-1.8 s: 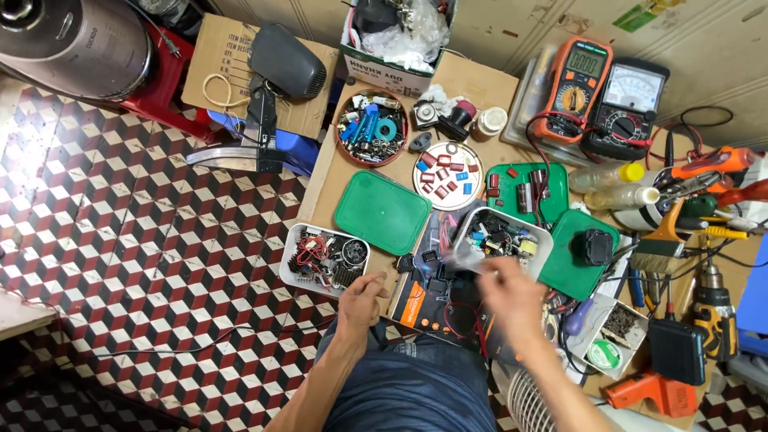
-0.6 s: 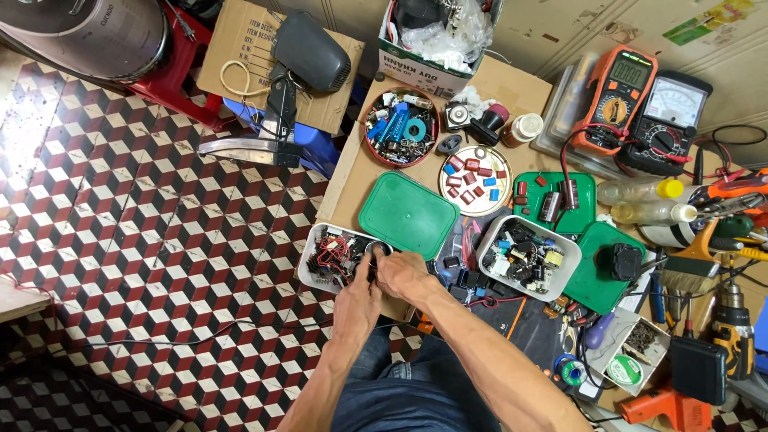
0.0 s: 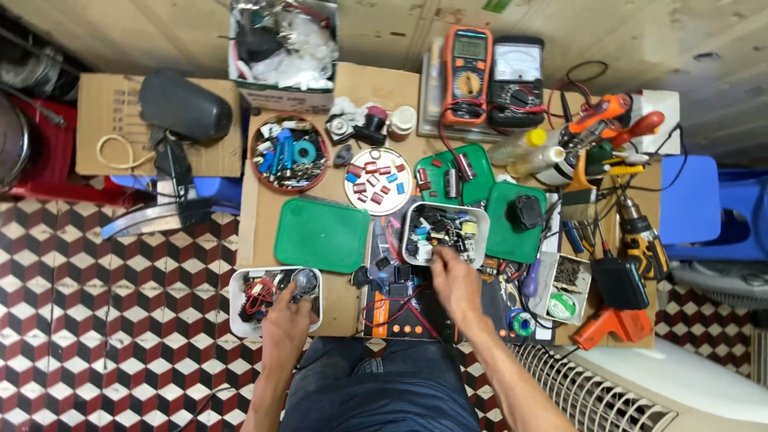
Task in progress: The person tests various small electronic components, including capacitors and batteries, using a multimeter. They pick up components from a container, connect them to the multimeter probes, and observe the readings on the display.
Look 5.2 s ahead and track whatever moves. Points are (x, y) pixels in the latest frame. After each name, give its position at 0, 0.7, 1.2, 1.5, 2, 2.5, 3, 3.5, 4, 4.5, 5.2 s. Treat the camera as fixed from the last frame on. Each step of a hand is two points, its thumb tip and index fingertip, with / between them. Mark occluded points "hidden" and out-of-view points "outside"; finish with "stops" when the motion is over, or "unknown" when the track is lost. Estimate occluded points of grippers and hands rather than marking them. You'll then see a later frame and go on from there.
teal green capacitor: hidden (432, 236) (445, 242) (453, 245) (466, 250) (471, 271) (456, 275) (440, 261) (437, 258) (432, 276) (427, 283)
red multimeter probe: (432, 318) (432, 318) (432, 318) (432, 318) (432, 318) (432, 318) (432, 318) (432, 318) (427, 320) (465, 306) (435, 296)
black multimeter probe: hidden hidden hidden hidden hidden (410, 326) (410, 326) (410, 326) (410, 326) (415, 286) (399, 273)
left hand: (310, 300)/(299, 283) (428, 275)/(415, 247) (434, 276)/(410, 241) (430, 283)/(412, 243) (430, 255)/(430, 243) (458, 273)/(459, 267) (442, 281)/(444, 275) (428, 259)/(430, 258) (420, 257)/(423, 261) (418, 268)/(418, 270) (415, 280)/(411, 278)
right hand: (436, 261)/(432, 253) (458, 242)/(455, 225) (436, 244)/(434, 233) (441, 239)/(441, 233) (470, 256)/(469, 244) (482, 273)/(474, 256) (468, 277)/(462, 262) (450, 262)/(448, 249) (447, 323)/(432, 343) (509, 301)/(501, 287) (441, 284)/(430, 274)

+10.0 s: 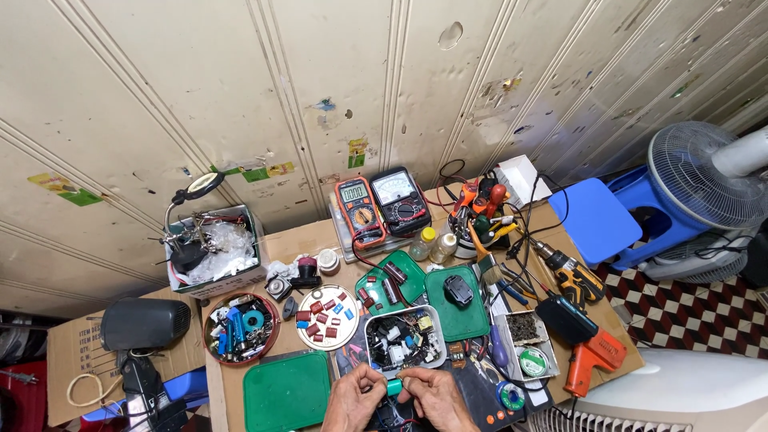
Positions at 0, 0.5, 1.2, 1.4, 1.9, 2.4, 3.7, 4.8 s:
teal green capacitor: (394, 388) (393, 388) (393, 387) (394, 387) (393, 387) (394, 384) (337, 304) (337, 304)
red multimeter probe: (404, 396) (402, 397) (404, 395) (404, 396) (404, 395) (405, 392) (368, 348) (368, 348)
left hand: (382, 384)/(380, 387) (381, 385)/(379, 388) (382, 385)/(379, 387) (382, 385)/(380, 388) (382, 384)/(380, 387) (382, 381)/(380, 383) (363, 361)/(363, 359) (371, 383)/(373, 366)
right hand: (408, 381)/(398, 377) (407, 383)/(397, 378) (407, 381)/(398, 378) (408, 381)/(397, 378) (407, 382)/(398, 378) (408, 379)/(397, 375) (392, 364)/(386, 355) (396, 404)/(401, 396)

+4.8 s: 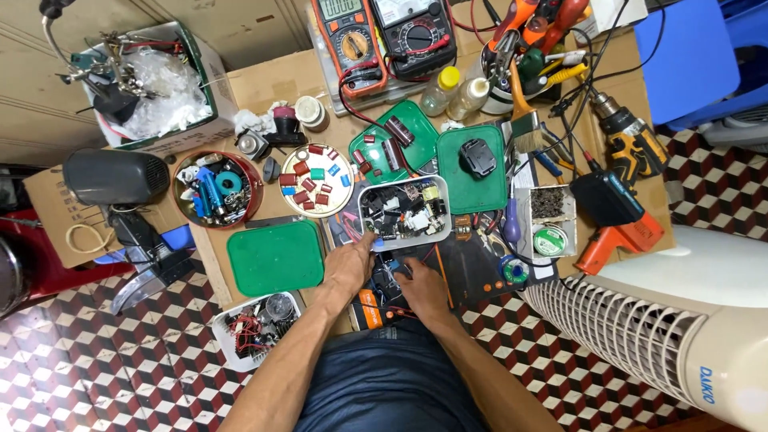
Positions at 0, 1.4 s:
left hand: (368, 255)/(372, 237) (364, 282)/(361, 267)
right hand: (395, 275)/(401, 266) (400, 263)/(411, 253)

